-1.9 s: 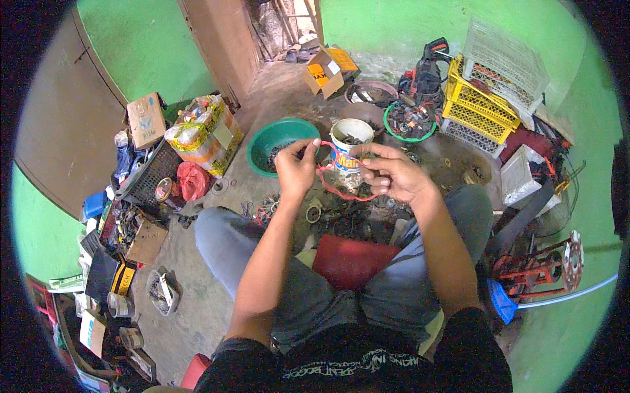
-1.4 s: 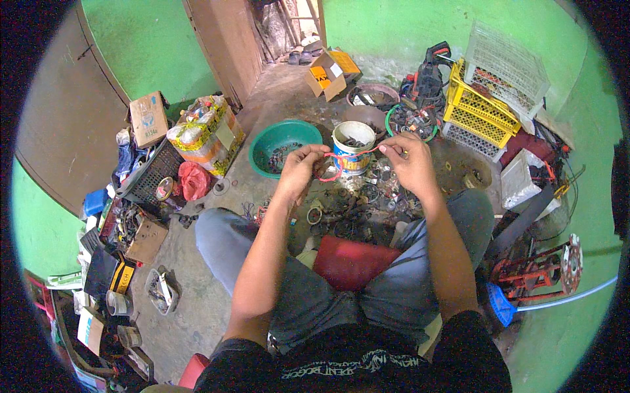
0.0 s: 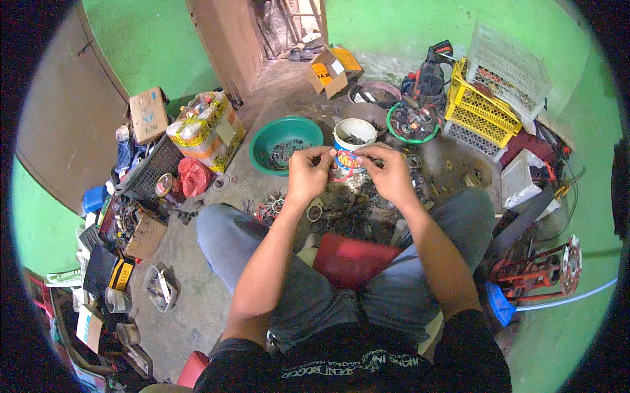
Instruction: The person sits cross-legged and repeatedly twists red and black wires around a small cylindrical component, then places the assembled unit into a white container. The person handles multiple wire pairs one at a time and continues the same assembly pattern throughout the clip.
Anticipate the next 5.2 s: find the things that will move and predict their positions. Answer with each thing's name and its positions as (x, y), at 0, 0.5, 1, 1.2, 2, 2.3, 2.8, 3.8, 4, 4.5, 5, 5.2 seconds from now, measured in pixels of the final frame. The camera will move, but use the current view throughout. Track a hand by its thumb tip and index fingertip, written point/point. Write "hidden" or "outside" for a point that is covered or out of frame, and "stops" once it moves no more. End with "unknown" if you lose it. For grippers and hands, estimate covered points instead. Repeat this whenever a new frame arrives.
red wire coil: (343, 165) (342, 167) (343, 171) (346, 167) (333, 154) (345, 161) (345, 165) (345, 161) (349, 164) (341, 160) (344, 168) (339, 158)
left hand: (332, 151)/(333, 155) (330, 151)/(330, 152) (333, 154)/(333, 150) (338, 153)/(338, 149) (318, 145)/(318, 141) (331, 150)/(332, 146) (333, 152)/(332, 148) (330, 149)/(332, 145) (336, 149)/(336, 149) (326, 144)/(332, 151) (337, 157)/(336, 160) (332, 145)/(335, 151)
right hand: (361, 159)/(359, 152) (352, 167)/(347, 163) (355, 165)/(346, 165) (358, 162)/(348, 162) (365, 156)/(363, 155) (353, 159)/(350, 158) (349, 167)/(345, 165) (364, 155)/(360, 153) (374, 151)/(369, 148) (383, 145)/(381, 145) (397, 138)/(402, 134) (387, 143)/(392, 143)

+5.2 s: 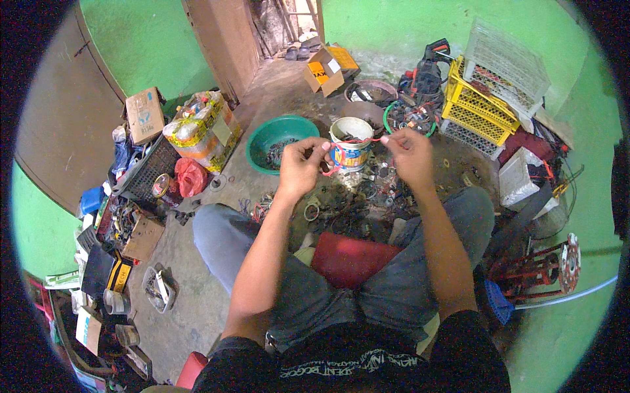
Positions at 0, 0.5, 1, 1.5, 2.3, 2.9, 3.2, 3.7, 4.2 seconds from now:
red wire coil: (335, 157) (328, 159) (339, 166) (346, 169) (345, 172) (323, 160) (334, 170) (322, 156) (335, 164)
left hand: (328, 144)/(331, 150) (318, 142)/(322, 149) (332, 153)/(333, 158) (338, 154)/(338, 155) (333, 147)/(332, 152) (311, 145)/(316, 148) (331, 159)/(331, 165) (314, 140)/(317, 151) (330, 150)/(332, 160)
right hand: (383, 142)/(388, 142) (340, 168)/(342, 169) (343, 163)/(345, 159) (357, 159)/(350, 157) (366, 149)/(364, 148) (400, 135)/(400, 135) (412, 131)/(413, 125) (353, 168)/(355, 165) (357, 153)/(356, 146)

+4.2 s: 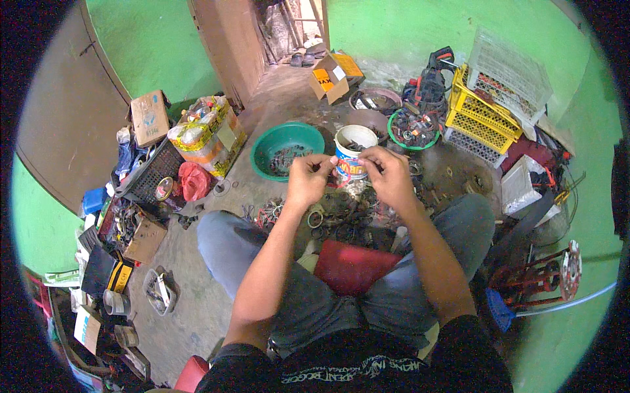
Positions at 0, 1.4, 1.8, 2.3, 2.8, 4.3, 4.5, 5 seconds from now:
red wire coil: (342, 173) (347, 174) (351, 181) (325, 169) (344, 175) (341, 176) (338, 167) (339, 167)
left hand: (336, 159)/(338, 168) (341, 159)/(341, 160) (341, 168)/(340, 168) (313, 155)/(311, 155) (336, 164)/(335, 161) (334, 163)/(333, 165) (330, 152)/(334, 160) (329, 150)/(332, 157)
right hand: (364, 163)/(362, 155) (353, 173)/(351, 174) (360, 178)/(362, 183) (387, 161)/(382, 167) (346, 180)/(349, 182) (394, 157)/(394, 152) (380, 163)/(380, 161) (354, 175)/(351, 171)

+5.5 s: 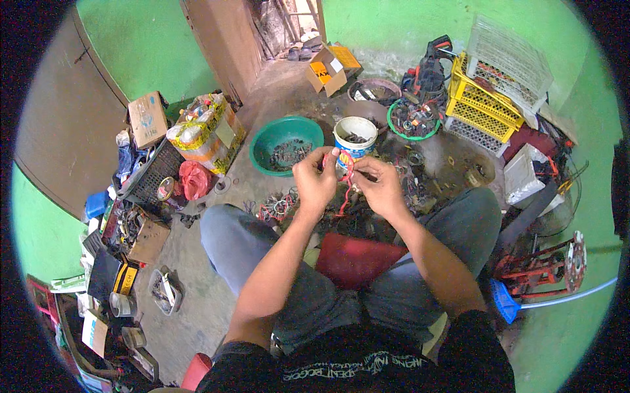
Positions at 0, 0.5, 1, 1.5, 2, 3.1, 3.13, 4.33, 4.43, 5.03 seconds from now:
red wire coil: (346, 168) (357, 179) (355, 168) (343, 167) (353, 171) (355, 177) (354, 176) (395, 157) (403, 155) (418, 165)
left hand: (334, 150)/(333, 151) (353, 160)/(353, 161) (346, 158)/(345, 157) (329, 155)/(327, 155) (343, 158)/(339, 157) (348, 163)/(348, 171) (348, 162)/(348, 170) (391, 137)/(391, 148) (398, 135)/(399, 149) (418, 149)/(415, 154)
right hand: (351, 173)/(350, 169) (369, 168)/(357, 170) (361, 168)/(360, 167) (369, 165)/(366, 162) (367, 165)/(363, 162) (385, 150)/(387, 147) (385, 150)/(387, 147) (421, 145)/(422, 140) (423, 148)/(424, 144) (418, 171)/(416, 167)

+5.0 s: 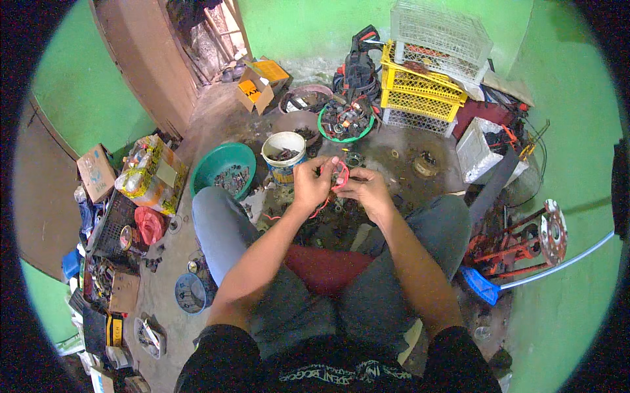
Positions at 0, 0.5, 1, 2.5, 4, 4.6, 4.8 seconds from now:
red wire coil: (340, 176) (317, 183) (284, 184) (295, 197) (300, 194) (297, 187) (294, 188)
left hand: (335, 160)/(334, 165) (310, 168)/(311, 167) (269, 176)/(270, 172) (294, 184)/(296, 190) (292, 182)/(292, 177) (289, 175)/(289, 172) (288, 179)/(287, 173)
right hand: (340, 182)/(338, 178) (330, 177)/(319, 174) (292, 183)/(285, 178) (328, 170)/(331, 165) (305, 188)/(301, 187) (298, 190)/(291, 181) (299, 189)/(296, 180)

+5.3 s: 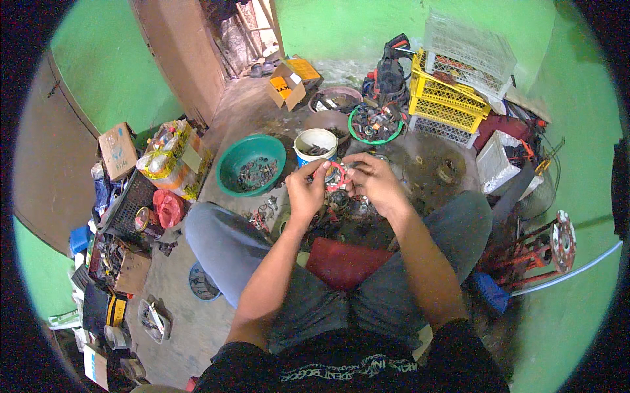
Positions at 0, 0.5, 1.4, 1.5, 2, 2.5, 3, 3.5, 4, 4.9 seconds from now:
left hand: (327, 165)/(325, 163) (325, 165)/(330, 172) (329, 163)/(337, 172) (325, 162)/(333, 170) (323, 165)/(322, 164) (334, 168)/(335, 168) (329, 167)/(328, 165) (323, 167)/(327, 172) (337, 172)/(339, 183) (321, 163)/(321, 166)
right hand: (349, 172)/(343, 161) (360, 166)/(359, 166) (351, 175)/(350, 171) (340, 186)/(337, 182) (342, 182)/(334, 182) (339, 178)/(332, 178) (352, 172)/(348, 164) (362, 174)/(361, 172) (369, 164)/(370, 160) (338, 189)/(335, 188)

